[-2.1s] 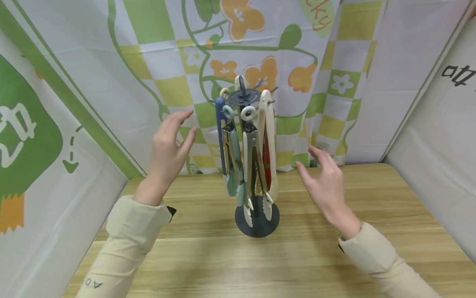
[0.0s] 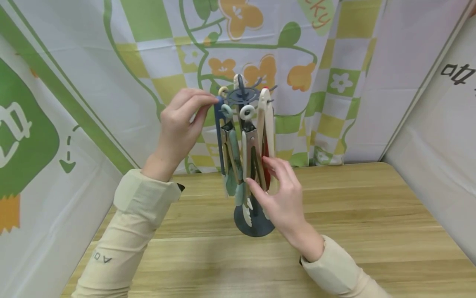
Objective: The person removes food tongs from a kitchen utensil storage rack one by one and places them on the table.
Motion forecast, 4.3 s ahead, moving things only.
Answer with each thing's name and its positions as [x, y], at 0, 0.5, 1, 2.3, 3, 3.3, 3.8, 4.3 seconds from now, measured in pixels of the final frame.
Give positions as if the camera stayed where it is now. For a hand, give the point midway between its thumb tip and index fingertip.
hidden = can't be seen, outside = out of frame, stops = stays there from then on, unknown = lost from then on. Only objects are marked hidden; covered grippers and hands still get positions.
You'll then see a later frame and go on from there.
steel tongs with white tips: [252, 168] [252, 168] [252, 168] [252, 170] [258, 171] [263, 173] [273, 176] [282, 176]
right hand: [247, 169] [244, 170] [243, 174] [244, 178] [249, 177] [252, 181] [262, 186] [271, 184]

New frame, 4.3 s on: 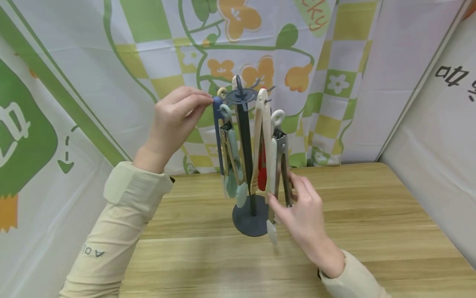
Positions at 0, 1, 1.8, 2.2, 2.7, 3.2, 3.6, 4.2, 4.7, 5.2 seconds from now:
steel tongs with white tips: [280, 175] [299, 180] [316, 182] [322, 187] [328, 197] [332, 208] [332, 213] [329, 218] [328, 221] [326, 223]
right hand: [269, 183] [289, 181] [305, 182] [309, 186] [315, 196] [318, 201] [319, 206] [315, 211] [313, 213] [310, 213]

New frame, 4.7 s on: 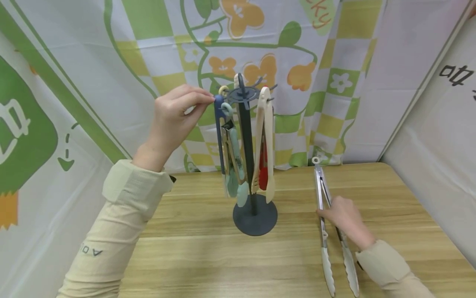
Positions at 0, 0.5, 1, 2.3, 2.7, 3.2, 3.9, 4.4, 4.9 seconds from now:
steel tongs with white tips: [331, 222] [329, 224] [328, 227] [324, 228] [325, 235] stops
right hand: [315, 213] [311, 213] [309, 214] [308, 215] [303, 196] [294, 179] [281, 170] [273, 164] [265, 161]

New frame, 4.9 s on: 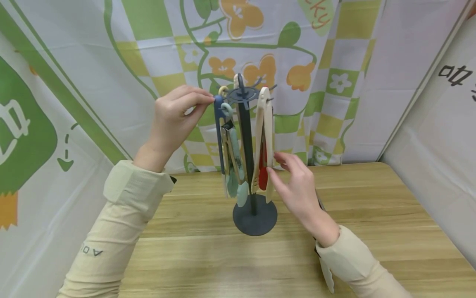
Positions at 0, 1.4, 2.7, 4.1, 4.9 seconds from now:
cream plastic tongs: [265, 144] [262, 146] [267, 150] [279, 147] [296, 153]
right hand: [264, 161] [251, 162] [253, 165] [269, 164] [278, 171]

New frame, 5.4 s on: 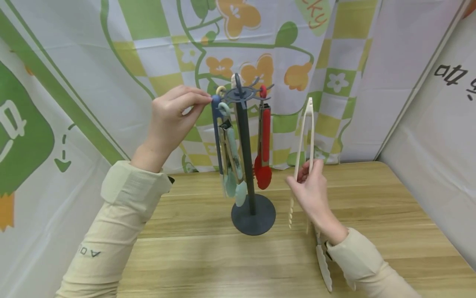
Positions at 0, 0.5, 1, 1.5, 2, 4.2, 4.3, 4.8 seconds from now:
cream plastic tongs: [305, 162] [309, 167] [316, 173] [323, 181] [333, 187] [349, 204] [349, 205] [347, 208]
right hand: [289, 172] [294, 172] [302, 173] [312, 175] [321, 177] [338, 196] [338, 196] [336, 200]

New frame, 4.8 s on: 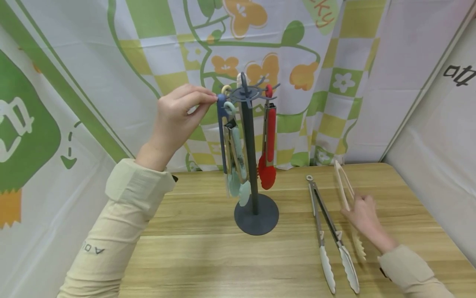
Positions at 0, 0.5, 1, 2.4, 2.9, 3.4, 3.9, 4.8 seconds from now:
cream plastic tongs: [351, 209] [350, 212] [348, 214] [345, 216] stops
right hand: [340, 201] [338, 203] [336, 207] [331, 214] [332, 215] [332, 214] [330, 206] [308, 173]

